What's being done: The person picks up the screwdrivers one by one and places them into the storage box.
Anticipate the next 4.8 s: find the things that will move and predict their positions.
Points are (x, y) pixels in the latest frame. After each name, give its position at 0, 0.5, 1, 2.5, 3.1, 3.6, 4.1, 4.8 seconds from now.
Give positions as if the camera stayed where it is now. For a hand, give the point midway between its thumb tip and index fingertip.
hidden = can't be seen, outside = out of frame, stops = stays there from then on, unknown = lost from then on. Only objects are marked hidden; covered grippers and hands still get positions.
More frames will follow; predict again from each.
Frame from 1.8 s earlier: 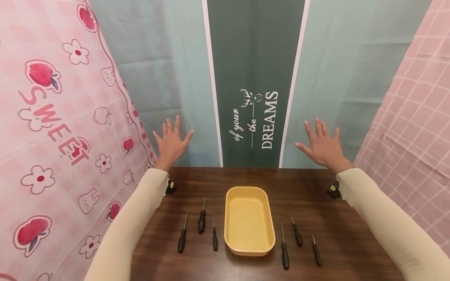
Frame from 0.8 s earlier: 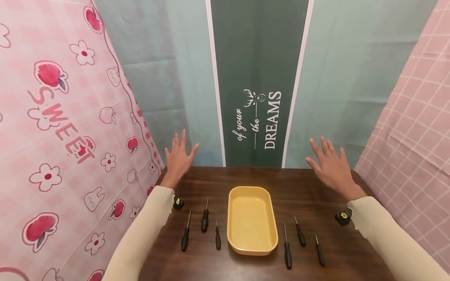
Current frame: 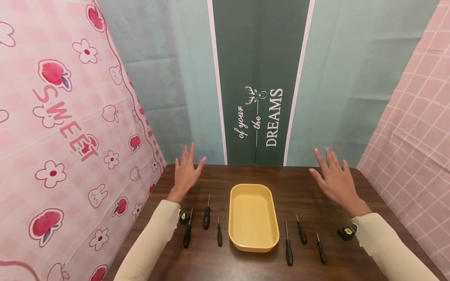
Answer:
left hand: (202, 153) (205, 162) (210, 170) (222, 198) (232, 205) (235, 205) (237, 207) (236, 209)

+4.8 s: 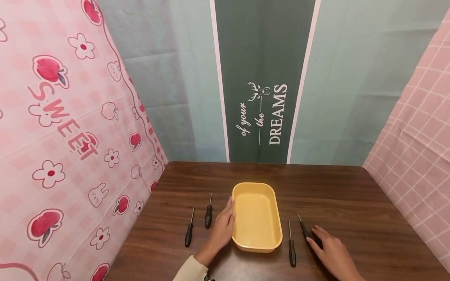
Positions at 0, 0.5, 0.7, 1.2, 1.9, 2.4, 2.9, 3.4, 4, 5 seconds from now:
black-handled screwdriver: (304, 230) (304, 230) (304, 230) (304, 230) (302, 229) (302, 228) (301, 227) (302, 227) (302, 225) (300, 218)
right hand: (316, 238) (314, 238) (314, 237) (312, 236) (311, 239) (308, 233) (308, 232) (310, 234) (311, 232) (308, 224)

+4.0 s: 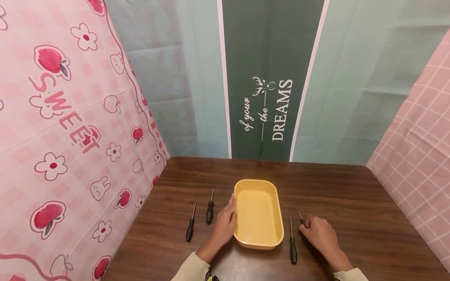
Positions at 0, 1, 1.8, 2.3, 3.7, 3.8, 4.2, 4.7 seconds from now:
black-handled screwdriver: (304, 224) (302, 216) (290, 210) (287, 209) (274, 210) (273, 210) (271, 210) (268, 211)
right hand: (313, 231) (310, 223) (298, 217) (293, 214) (280, 213) (279, 213) (277, 215) (275, 216)

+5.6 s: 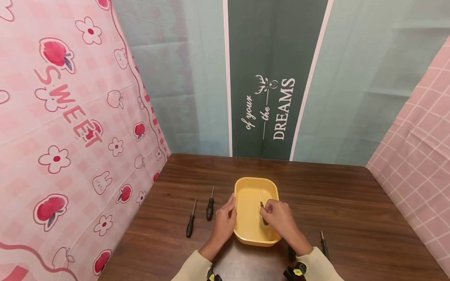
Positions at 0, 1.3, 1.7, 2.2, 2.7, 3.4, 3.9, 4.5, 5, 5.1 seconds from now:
black-handled screwdriver: (263, 210) (258, 213) (258, 214) (258, 214) (258, 215) (259, 217) (259, 219) stops
right hand: (269, 214) (265, 217) (265, 218) (265, 218) (266, 220) (266, 222) stops

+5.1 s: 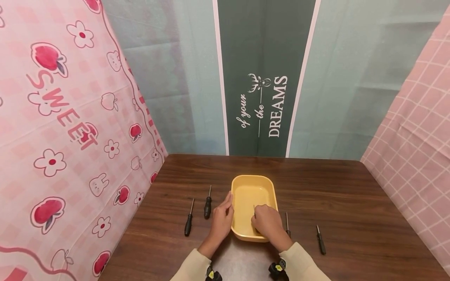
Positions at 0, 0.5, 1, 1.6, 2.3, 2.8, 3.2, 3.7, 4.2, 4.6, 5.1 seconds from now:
right hand: (263, 221) (262, 221) (262, 219) (255, 214) (255, 212) (259, 212) (265, 213) (269, 216) (276, 217) (281, 218) (286, 220)

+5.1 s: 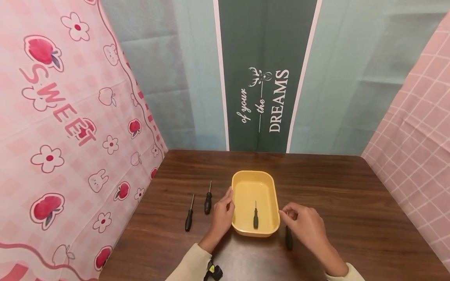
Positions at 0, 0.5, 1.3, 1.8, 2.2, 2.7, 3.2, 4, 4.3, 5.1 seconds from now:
right hand: (287, 216) (289, 216) (294, 221) (295, 223) (296, 225) (297, 228) (297, 228) (296, 231) stops

